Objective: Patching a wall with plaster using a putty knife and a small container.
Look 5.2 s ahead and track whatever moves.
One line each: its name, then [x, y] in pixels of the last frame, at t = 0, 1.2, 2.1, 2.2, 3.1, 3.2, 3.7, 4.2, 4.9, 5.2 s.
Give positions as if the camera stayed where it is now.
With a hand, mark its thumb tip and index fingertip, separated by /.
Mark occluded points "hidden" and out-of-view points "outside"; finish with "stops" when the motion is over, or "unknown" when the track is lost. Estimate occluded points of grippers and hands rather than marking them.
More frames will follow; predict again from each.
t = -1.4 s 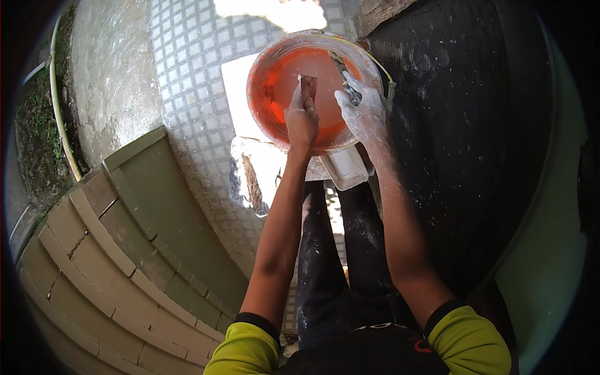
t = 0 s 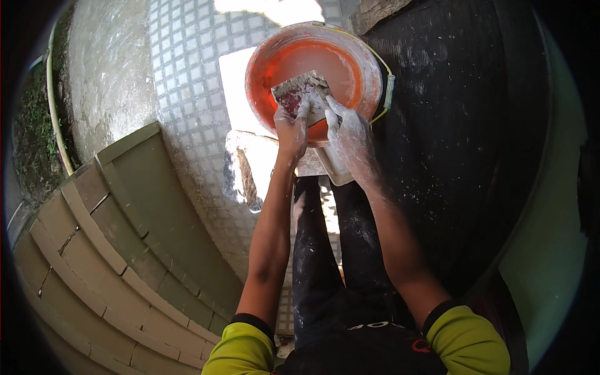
red plastic scraper: [299, 96] [298, 101] [307, 102] [303, 100] [313, 101] [315, 99] [322, 101] [309, 93] [291, 95] [314, 98]
metal putty knife: [324, 95] [321, 99] [324, 90] [318, 108] [320, 105] [317, 116] [317, 101] [340, 90] [368, 113] [368, 117]
left hand: [306, 102]/[304, 93] [310, 104]/[309, 97] [320, 111]/[320, 104] [313, 113]/[314, 104] [319, 117]/[319, 107] [320, 118]/[321, 107] [327, 119]/[327, 108] [313, 111]/[312, 90] [305, 102]/[310, 93] [318, 102]/[289, 86]
right hand: [329, 113]/[330, 105] [329, 113]/[331, 106] [329, 107]/[330, 98] [325, 126]/[325, 116] [325, 125]/[326, 113] [324, 126]/[325, 114] [321, 123]/[321, 111] [340, 110]/[343, 96] [364, 137]/[369, 120] [367, 142]/[370, 123]

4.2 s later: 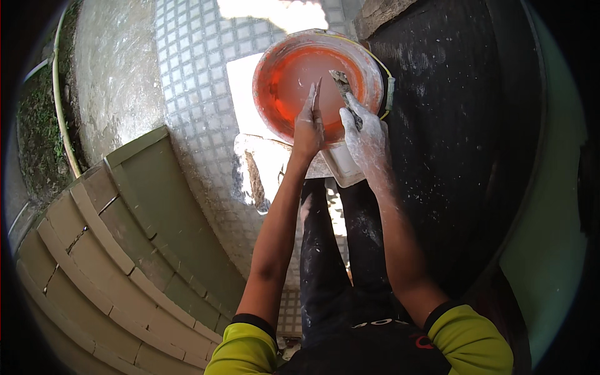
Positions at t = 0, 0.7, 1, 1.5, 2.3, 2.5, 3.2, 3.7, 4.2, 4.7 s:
red plastic scraper: [317, 97] [300, 99] [322, 102] [322, 101] [312, 103] [319, 104] [325, 104] [328, 101] [296, 100] [287, 101]
metal putty knife: [346, 94] [373, 115] [373, 120] [346, 105] [326, 105] [322, 120] [320, 118] [313, 105] [341, 92] [325, 95]
left hand: [321, 114]/[319, 93] [313, 105]/[318, 96] [325, 105]/[298, 90] [323, 109]/[325, 104] [323, 115]/[325, 108] [320, 118]/[320, 108] [327, 118]/[324, 107] [332, 118]/[327, 110] [308, 105]/[307, 99] [295, 108]/[288, 96]
right hand: [346, 112]/[349, 99] [370, 138]/[374, 122] [372, 143]/[375, 125] [352, 120]/[351, 110] [332, 130]/[330, 115] [330, 141]/[329, 126] [326, 138]/[324, 121] [317, 124]/[319, 111] [339, 108]/[348, 95] [329, 106]/[332, 100]

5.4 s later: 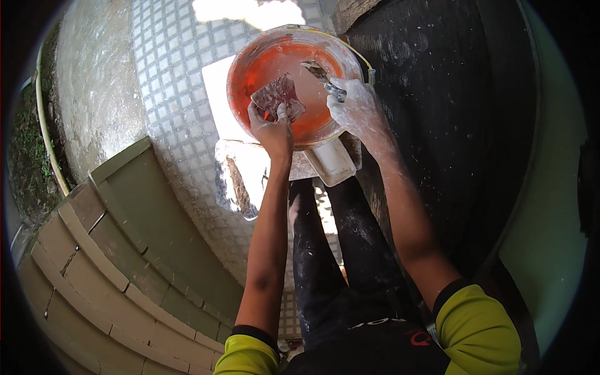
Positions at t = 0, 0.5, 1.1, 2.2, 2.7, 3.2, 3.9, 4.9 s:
red plastic scraper: [277, 98] [291, 92] [288, 82] [277, 81] [283, 82] [289, 83] [306, 96] [294, 106]
metal putty knife: [324, 80] [379, 119] [386, 158] [383, 167] [379, 168] [376, 168] [378, 172] [371, 173]
left hand: [281, 106]/[264, 95] [291, 92]/[285, 95] [293, 82]/[289, 74] [288, 86]/[282, 83] [296, 76]/[301, 74] [301, 82]/[296, 81] [299, 77]/[291, 77] [291, 84]/[292, 78]
right hand: [333, 97]/[337, 82] [381, 145]/[386, 123] [380, 178]/[388, 159] [379, 183]/[384, 167] [375, 184]/[381, 168] [373, 184]/[378, 169] [372, 185]/[378, 171] [365, 186]/[370, 172]

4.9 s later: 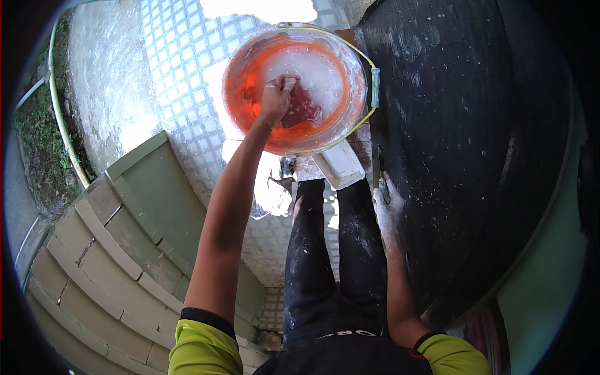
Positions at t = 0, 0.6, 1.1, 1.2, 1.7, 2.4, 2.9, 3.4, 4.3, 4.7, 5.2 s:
red plastic scraper: [300, 106] [290, 112] [297, 96] [324, 94] [298, 84] [297, 76] [236, 163] [310, 179] stops
metal putty knife: [382, 178] [383, 178] [382, 176] [386, 179] [383, 177] [382, 177] [374, 173] [366, 146] [398, 188] [374, 201] [336, 280]
white rectangular plastic container: [338, 164] [338, 164] [338, 164] [338, 164] [338, 164] [338, 164] [338, 164] [334, 164] [358, 198] [318, 221] [311, 199]
left hand: [296, 84]/[298, 77] [292, 99]/[280, 88] [282, 84]/[278, 81] [314, 84]/[311, 80] [294, 72]/[291, 72] [302, 83]/[302, 85] [241, 183]/[241, 176] [307, 196]/[307, 194] [311, 201]/[335, 187] [282, 197]/[308, 180] [260, 190]/[309, 169]
right hand: [374, 191]/[381, 177] [375, 191]/[382, 176] [376, 189]/[382, 174] [379, 191]/[385, 176] [375, 188]/[382, 173] [376, 192]/[381, 179] [373, 183]/[381, 168] [355, 162]/[367, 152] [375, 204]/[387, 202] [348, 227]/[367, 224] [346, 303]/[359, 284]

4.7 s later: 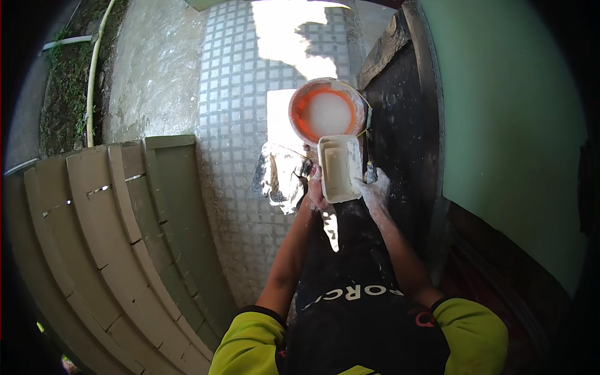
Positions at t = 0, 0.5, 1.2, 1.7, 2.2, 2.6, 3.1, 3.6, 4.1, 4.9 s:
metal putty knife: [369, 163] [354, 179] [331, 177] [343, 167] [334, 175] [333, 192] [310, 190] [324, 189] [331, 191] [312, 178]
white rectangular plastic container: [340, 169] [339, 154] [327, 139] [336, 133] [330, 140] [322, 152] [300, 154] [301, 150] [302, 151] [293, 150]
left hand: [315, 166]/[331, 161] [314, 147]/[336, 148] [304, 142]/[326, 131] [315, 136]/[334, 124] [308, 145]/[327, 133] [300, 156]/[324, 144] [283, 165]/[304, 153] [281, 159]/[291, 146] [282, 159]/[289, 149] [274, 156]/[294, 142]
right hand: [355, 179]/[365, 178] [359, 200]/[366, 186] [337, 195]/[340, 185] [348, 184]/[351, 172] [343, 195]/[344, 190] [336, 207]/[338, 202] [314, 203]/[321, 198] [328, 204]/[331, 199] [334, 212]/[339, 203] [320, 200]/[321, 192]

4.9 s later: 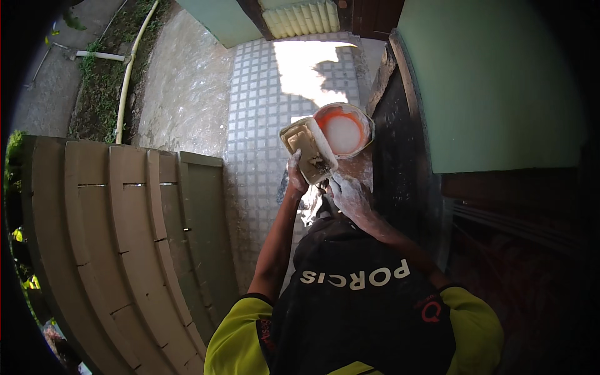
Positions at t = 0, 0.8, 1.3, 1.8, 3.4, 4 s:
metal putty knife: [324, 169] [327, 170] [334, 158] [342, 155] [340, 170] [341, 174]
white rectangular plastic container: [309, 149] [313, 147] [322, 148] [325, 154] [312, 150] [315, 151]
left hand: [296, 152]/[310, 145] [301, 149]/[311, 139] [320, 155]/[324, 148] [327, 166]/[325, 154] [306, 166]/[309, 142] [311, 165]/[309, 141]
right hand: [332, 186]/[332, 181] [333, 179]/[331, 170] [337, 172]/[337, 165] [344, 174]/[344, 163] [355, 174]/[355, 169] [358, 179]/[356, 170]

